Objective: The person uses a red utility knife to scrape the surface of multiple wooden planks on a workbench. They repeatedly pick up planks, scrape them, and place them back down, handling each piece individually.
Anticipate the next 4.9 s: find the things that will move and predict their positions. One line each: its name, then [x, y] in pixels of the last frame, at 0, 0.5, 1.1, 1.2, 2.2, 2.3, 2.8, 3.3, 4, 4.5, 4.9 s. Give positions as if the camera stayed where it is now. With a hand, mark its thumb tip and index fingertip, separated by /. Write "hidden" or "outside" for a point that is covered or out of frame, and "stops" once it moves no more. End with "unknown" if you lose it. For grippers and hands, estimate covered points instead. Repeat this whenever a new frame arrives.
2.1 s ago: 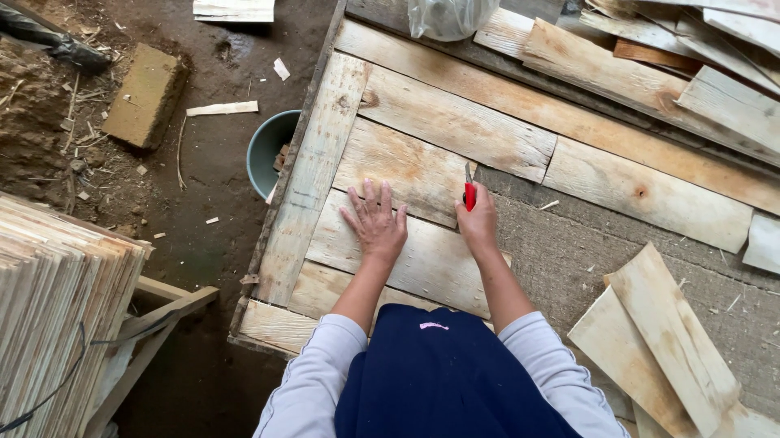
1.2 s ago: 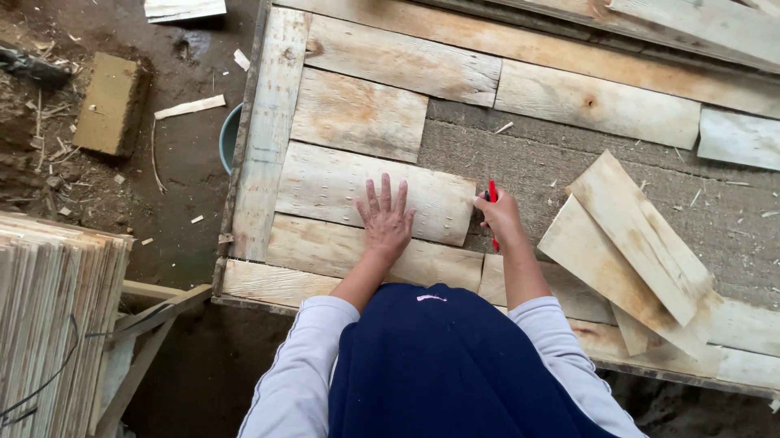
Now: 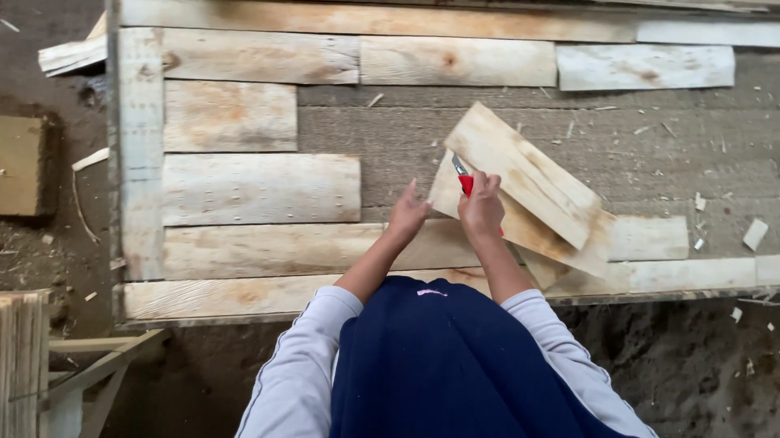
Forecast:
red utility knife: [467, 184] [524, 192] [557, 195] [551, 203] [586, 176] [569, 183] [563, 202] [569, 204] [552, 189] [440, 186] [380, 194]
pale dimpled wood sheet: [261, 189] [261, 189] [261, 189] [261, 189] [261, 189] [261, 189] [261, 189] [261, 189] [261, 189] [261, 189] [304, 181]
greyish streaked wood sheet: [524, 173] [520, 169] [583, 103] [588, 92] stops
orange-stained wood sheet with knot: [518, 225] [490, 205] [582, 160] [592, 153] stops
long yellowish wood sheet: hidden hidden [473, 145] [473, 145] [534, 116] [513, 122] [436, 152] [397, 162] [411, 187] [343, 217] [277, 235]
short yellowish wood sheet: hidden hidden [541, 230] [541, 230] [565, 182] [545, 164] [498, 196] [483, 182] [519, 135] [533, 145] [533, 145]
short wood sheet with dark end: hidden [569, 224] [569, 224] [522, 199] [538, 197] [541, 198] [508, 212] stops
left hand: [429, 202]/[413, 180] [454, 201]/[448, 199] [512, 177]/[503, 156] [470, 192]/[468, 182] [475, 178]/[462, 179] [479, 180]/[445, 171] [425, 179]/[434, 173] [391, 186]/[392, 180] [374, 201]/[364, 208] [296, 227]/[295, 222] [227, 251]/[240, 245]
right hand: [463, 196]/[473, 183] [517, 199]/[526, 191] [552, 207]/[552, 192] [547, 215]/[548, 204] [582, 187]/[591, 181] [570, 188]/[575, 184] [550, 208]/[561, 203] [553, 190]/[560, 188] [530, 169]/[538, 170] [420, 187]/[421, 180] [354, 189]/[363, 182]

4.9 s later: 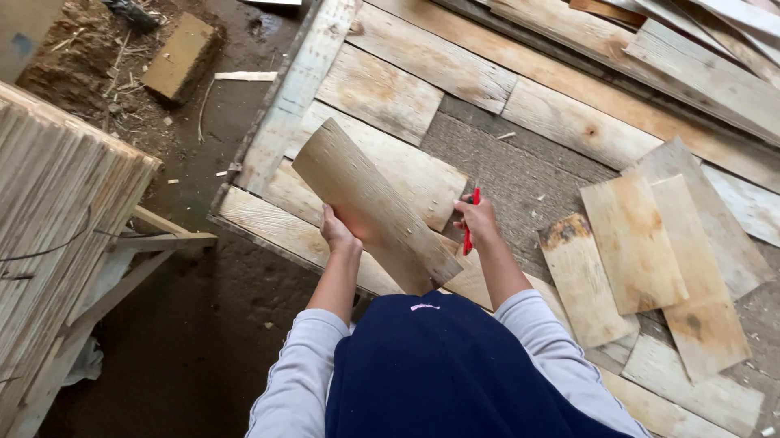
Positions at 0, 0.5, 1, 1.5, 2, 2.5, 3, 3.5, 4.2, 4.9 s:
red utility knife: [472, 217] [492, 220] [622, 266] [652, 306] [682, 273] [472, 213] [424, 186] [422, 186] [426, 167] [407, 159]
pale dimpled wood sheet: [408, 173] [428, 178] [561, 161] [554, 139] stops
long yellowish wood sheet: [375, 207] [381, 186] [516, 210] [576, 232] stops
short yellowish wood sheet: [634, 243] [634, 243] [634, 243] [638, 237] [620, 182] [410, 171] [364, 153] [360, 151] stops
left hand: [325, 199]/[335, 200] [337, 174]/[347, 176] [462, 189]/[467, 189] [511, 207]/[515, 204] [497, 212]/[488, 197] [358, 190]/[342, 169] [354, 184]/[337, 161] [355, 174]/[341, 151] stops
right hand: [453, 200]/[461, 198] [480, 204]/[486, 201] [605, 249]/[617, 251] [650, 282]/[658, 289] [683, 242]/[690, 252] [460, 195]/[470, 195] [413, 171]/[421, 170] [411, 170]/[416, 174] [413, 170]/[422, 173] [392, 170]/[406, 166]

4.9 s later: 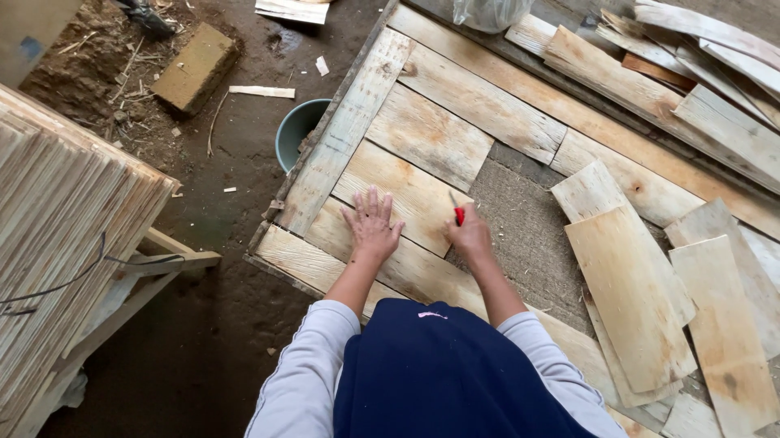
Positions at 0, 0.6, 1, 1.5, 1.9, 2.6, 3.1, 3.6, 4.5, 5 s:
red utility knife: [459, 214] [469, 222] [471, 226] [470, 227] [496, 241] [668, 329] [691, 319] [678, 351] [688, 356] [751, 368]
pale dimpled wood sheet: [603, 197] [603, 197] [603, 197] [603, 197] [603, 197] [603, 197] [603, 197] [625, 252] [622, 275] [668, 260]
long yellowish wood sheet: [630, 298] [630, 298] [630, 298] [630, 298] [630, 298] [632, 288] [614, 286] [588, 296] [657, 327] [705, 332]
left hand: [404, 224]/[389, 197] [409, 228]/[387, 196] [409, 229]/[387, 197] [409, 231]/[388, 197] [425, 223]/[414, 194] [585, 285]/[568, 272] [536, 262]/[530, 256] [528, 263]/[532, 272] [607, 271]/[608, 286] [659, 266]/[658, 284]
right hand: [444, 224]/[456, 219] [450, 230]/[465, 227] [455, 224]/[462, 225] [453, 224]/[462, 224] [482, 238]/[487, 236] [645, 326]/[671, 329] [679, 318]/[687, 318] [665, 328]/[671, 333] [666, 345]/[673, 350] [727, 340]/[734, 348]

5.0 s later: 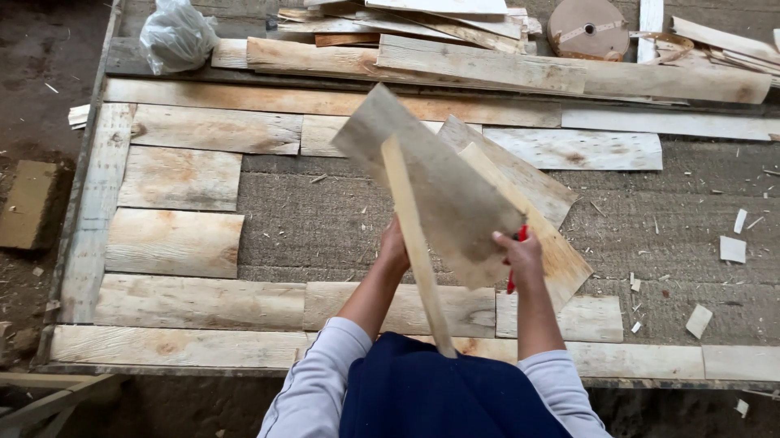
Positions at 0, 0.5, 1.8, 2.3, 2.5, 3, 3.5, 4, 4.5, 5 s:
red utility knife: [518, 249] [495, 270] [408, 216] [408, 202] [406, 199] [406, 196] [405, 195] [405, 195] [411, 200] [462, 235]
pale dimpled wood sheet: [433, 189] [494, 169] stops
long yellowish wood sheet: [417, 243] [379, 214] [314, 186] stops
left hand: [389, 202]/[409, 216] [335, 216]/[348, 219] [316, 219]/[294, 201] [317, 218]/[296, 200] [316, 218]/[296, 199] [316, 218]/[297, 200] [315, 217]/[295, 199] [315, 217]/[294, 198] [316, 217]/[295, 199] [368, 229]/[364, 207]
right hand: [487, 236]/[506, 238] [478, 272]/[472, 251] [390, 205]/[398, 194] [391, 201]/[399, 192] [389, 198]/[401, 187] [391, 195]/[400, 183] [390, 194]/[400, 182] [390, 193]/[400, 183] [395, 197]/[406, 187] [451, 234]/[457, 230]

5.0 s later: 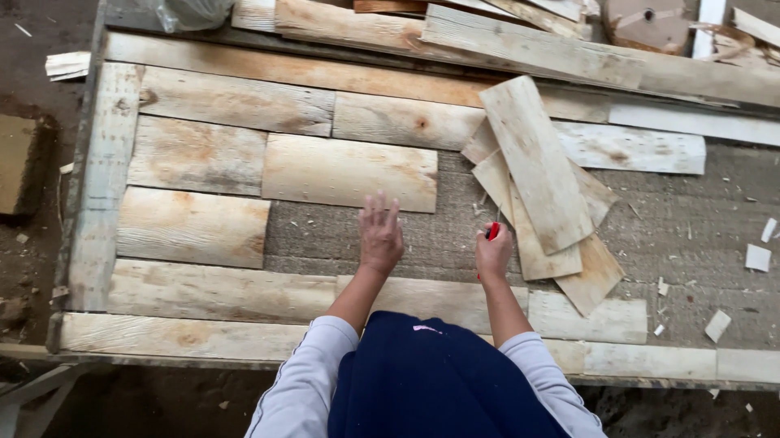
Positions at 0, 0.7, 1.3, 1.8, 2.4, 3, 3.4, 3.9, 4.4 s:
red utility knife: [492, 232] [547, 250] [577, 240] [509, 271] [412, 258] [404, 250] [403, 243] [402, 236] [378, 235]
short wood sheet with dark end: [522, 225] [522, 225] [540, 227] [445, 196] [333, 235] [328, 235] stops
left hand: [399, 224]/[397, 201] [504, 253]/[503, 244] [531, 237]/[528, 239] [442, 240]/[439, 240] [330, 267]/[320, 257] [335, 270]/[312, 244] [334, 266]/[312, 241] [336, 263]/[319, 238] [335, 263]/[319, 236]
right hand: [481, 231]/[487, 226] [537, 256]/[549, 249] [565, 238]/[577, 235] [499, 245]/[509, 246] [393, 249]/[401, 231] [385, 241]/[391, 225] [385, 239]/[393, 227] [386, 240]/[396, 228] [365, 252]/[376, 231]

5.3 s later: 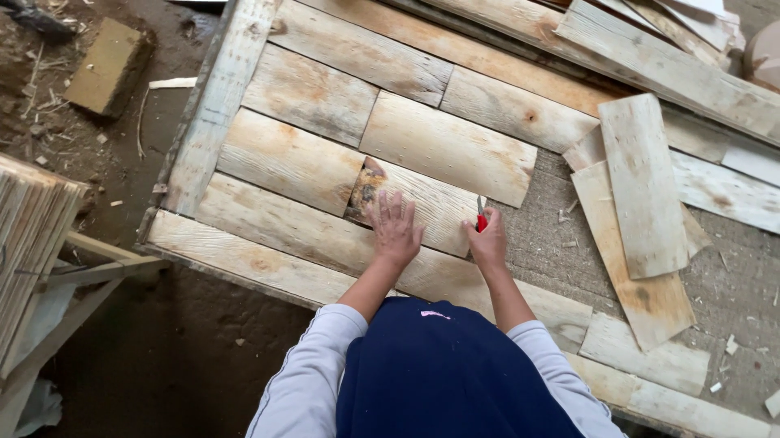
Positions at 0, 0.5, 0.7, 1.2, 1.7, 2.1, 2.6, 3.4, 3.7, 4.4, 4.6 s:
red utility knife: [480, 220] [538, 241] [602, 260] [677, 262] [694, 241] [712, 250] [739, 314] [721, 313] [705, 297] [717, 273] [718, 261]
pale dimpled wood sheet: [643, 185] [643, 185] [643, 185] [639, 187] [646, 194] [655, 196] [628, 225] [638, 219] [619, 225] [622, 222] [622, 216]
greyish streaked wood sheet: [692, 234] [692, 234] [692, 234] [692, 234] [703, 225] [722, 232] [581, 165] [607, 268] stops
orange-stained wood sheet with knot: [624, 274] [624, 274] [624, 274] [609, 258] [635, 281] [638, 297] [578, 242] [568, 299] [575, 307] [562, 297] [562, 297]
left hand: [424, 229]/[413, 202] [508, 250]/[518, 230] [556, 264]/[550, 245] [601, 241]/[573, 229] [635, 225]/[615, 228] [628, 234]/[617, 232] [591, 237]/[574, 234] [552, 293]/[544, 288] [564, 306]/[553, 300] [544, 229]/[539, 218] [528, 205]/[528, 185]
right hand: [462, 224]/[483, 211] [526, 241]/[538, 232] [590, 260]/[603, 256] [661, 259]/[680, 249] [670, 249]/[683, 238] [689, 259]/[692, 247] [710, 298]/[705, 278] [722, 286]/[732, 279] [699, 272]/[711, 265] [709, 249]/[715, 239] [707, 240]/[715, 228]

